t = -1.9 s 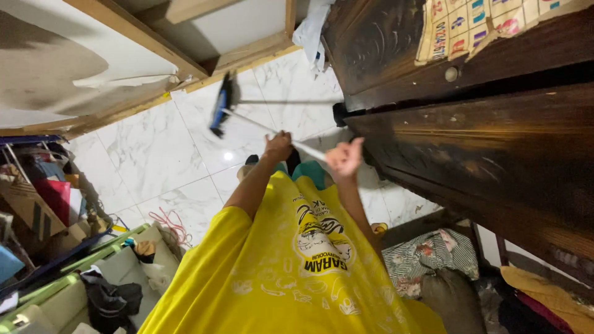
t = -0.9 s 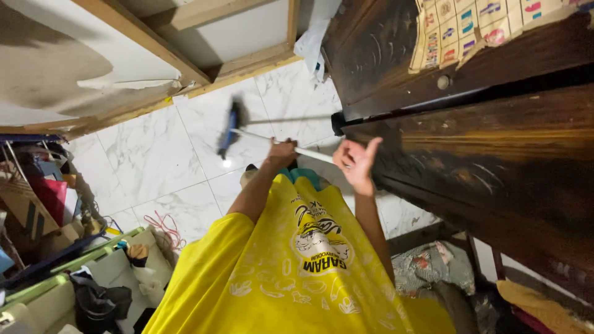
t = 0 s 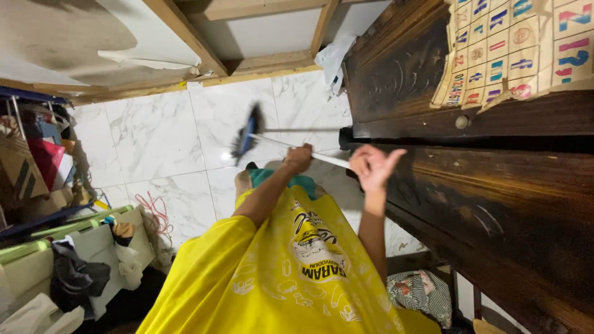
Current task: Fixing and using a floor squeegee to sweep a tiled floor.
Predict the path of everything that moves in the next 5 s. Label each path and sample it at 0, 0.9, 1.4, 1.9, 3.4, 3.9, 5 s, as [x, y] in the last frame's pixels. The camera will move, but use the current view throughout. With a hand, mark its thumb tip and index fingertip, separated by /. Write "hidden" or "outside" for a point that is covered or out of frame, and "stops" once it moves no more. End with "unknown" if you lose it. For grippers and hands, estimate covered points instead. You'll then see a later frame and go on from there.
broom with blue head, black bristles and grey handle: [275, 142] [236, 147] [185, 163] [204, 148] [200, 148] [197, 147] [215, 146]
left hand: [311, 158]/[307, 151] [277, 159]/[275, 152] [229, 172]/[228, 163] [251, 159]/[250, 151] [245, 163]/[244, 157] [244, 165]/[241, 156] [261, 155]/[259, 148]
right hand: [405, 152]/[359, 158] [342, 135]/[308, 155] [270, 146]/[260, 157] [284, 140]/[264, 154] [273, 148]/[261, 163] [266, 156]/[257, 173] [287, 140]/[279, 161]

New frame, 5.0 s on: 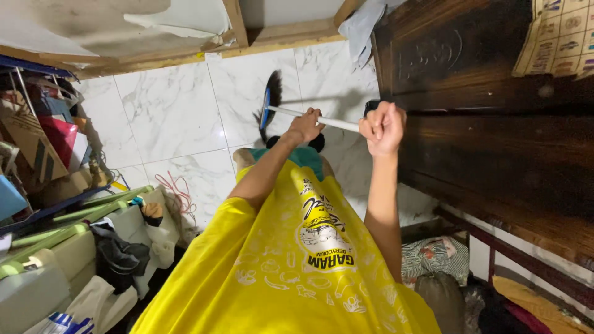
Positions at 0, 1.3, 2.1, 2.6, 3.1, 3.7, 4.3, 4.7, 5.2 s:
broom with blue head, black bristles and grey handle: [290, 112] [286, 96] [303, 94] [307, 88] [352, 104] [363, 104] [364, 87] [335, 85] [271, 92]
left hand: [323, 124]/[318, 116] [312, 117]/[314, 112] [330, 121]/[331, 113] [331, 121]/[332, 115] [372, 136]/[373, 128] [373, 132]/[375, 127] [346, 116]/[348, 100] [278, 133]/[273, 124] [229, 161]/[221, 154]
right hand: [397, 103]/[382, 125] [380, 106]/[376, 125] [412, 115]/[402, 133] [416, 122]/[404, 140] [476, 147]/[455, 163] [471, 145]/[448, 159] [456, 132]/[432, 139] [425, 101]/[399, 108] [275, 118]/[277, 111]

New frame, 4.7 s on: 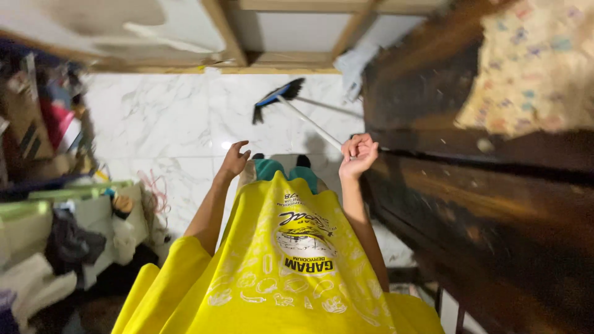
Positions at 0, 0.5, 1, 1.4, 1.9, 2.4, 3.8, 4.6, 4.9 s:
broom with blue head, black bristles and grey handle: [299, 113] [242, 110] [250, 116] [254, 115] [252, 133] [255, 139] [248, 130] [219, 121] [211, 125]
left hand: [250, 151]/[247, 141] [194, 169]/[189, 161] [173, 164]/[170, 156] [168, 154]/[170, 146] [190, 146]/[194, 138] [176, 156]/[172, 153] [178, 137]/[184, 145] [173, 148]/[176, 146] [164, 153]/[160, 159]
right hand: [379, 142]/[356, 145] [241, 134]/[245, 129] [242, 132]/[247, 129] [237, 127]/[245, 130] [239, 140]/[241, 134] [227, 148]/[228, 142] [235, 143]/[236, 136] [214, 141]/[216, 135] [210, 147]/[210, 138]

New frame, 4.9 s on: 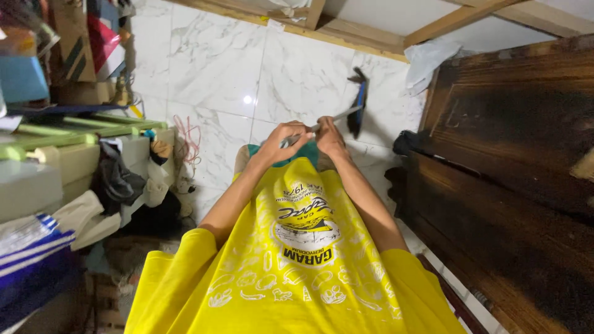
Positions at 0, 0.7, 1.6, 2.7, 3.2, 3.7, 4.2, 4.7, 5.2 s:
broom with blue head, black bristles and grey handle: [343, 114] [374, 138] [405, 167] [406, 155] [396, 157] [344, 175] [359, 186] [309, 215] [381, 210]
left hand: [311, 136]/[302, 140] [340, 142]/[339, 143] [377, 159]/[370, 157] [395, 163]/[383, 167] [357, 167]/[353, 175] [326, 204]/[320, 209] [320, 214]/[322, 218] [299, 266]/[296, 262] [357, 248]/[359, 243]
right hand: [317, 129]/[318, 120] [344, 139]/[346, 134] [373, 159]/[378, 154] [371, 152]/[371, 151] [364, 157]/[364, 151] [325, 178]/[324, 173] [337, 183]/[336, 178] [312, 215]/[309, 207] [382, 215]/[379, 212]

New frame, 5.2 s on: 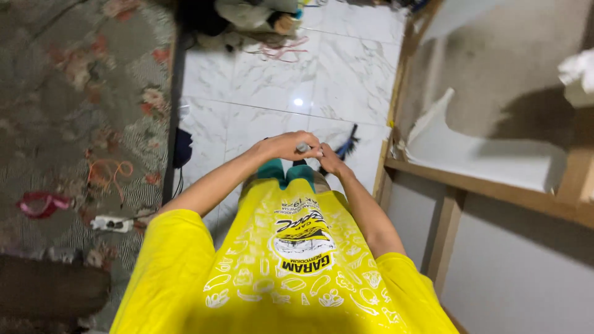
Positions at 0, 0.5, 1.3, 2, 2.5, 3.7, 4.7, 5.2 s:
broom with blue head, black bristles and grey handle: [338, 154] [367, 160] [341, 150] [314, 138] [326, 147] [259, 130] [277, 133] [261, 115]
left hand: [320, 153]/[316, 152] [334, 158]/[331, 156] [305, 154]/[303, 151] [274, 147]/[274, 149] [291, 159]/[292, 154] [202, 139]/[206, 145] [227, 136]/[230, 136] [177, 150]/[173, 138]
right hand: [311, 152]/[309, 149] [334, 158]/[338, 151] [317, 153]/[322, 146] [291, 148]/[295, 139] [309, 151]/[314, 141] [240, 142]/[242, 134] [258, 139]/[259, 131] [268, 114]/[270, 111]

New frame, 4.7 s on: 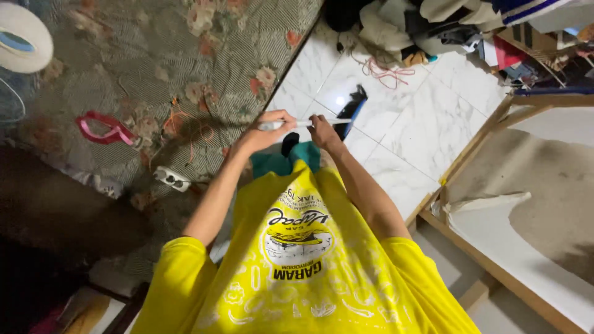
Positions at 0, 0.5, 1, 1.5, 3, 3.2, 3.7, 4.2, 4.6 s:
broom with blue head, black bristles and grey handle: [336, 122] [318, 99] [327, 121] [306, 110] [280, 47] [298, 44] [295, 44] [307, 18] outside
left hand: [290, 121]/[291, 122] [233, 130]/[230, 116] [279, 125]/[280, 118] [331, 132]/[334, 128] [316, 68]/[307, 70] [335, 69]/[326, 71] [322, 68]/[320, 65] [331, 50]/[331, 47] [347, 28]/[346, 23]
right hand: [307, 124]/[309, 115] [326, 99]/[328, 95] [385, 135]/[378, 136] [374, 134]/[364, 141] [338, 90]/[335, 105] [362, 92]/[358, 109] [353, 92]/[347, 103] [390, 82]/[374, 91] [394, 63]/[379, 73]

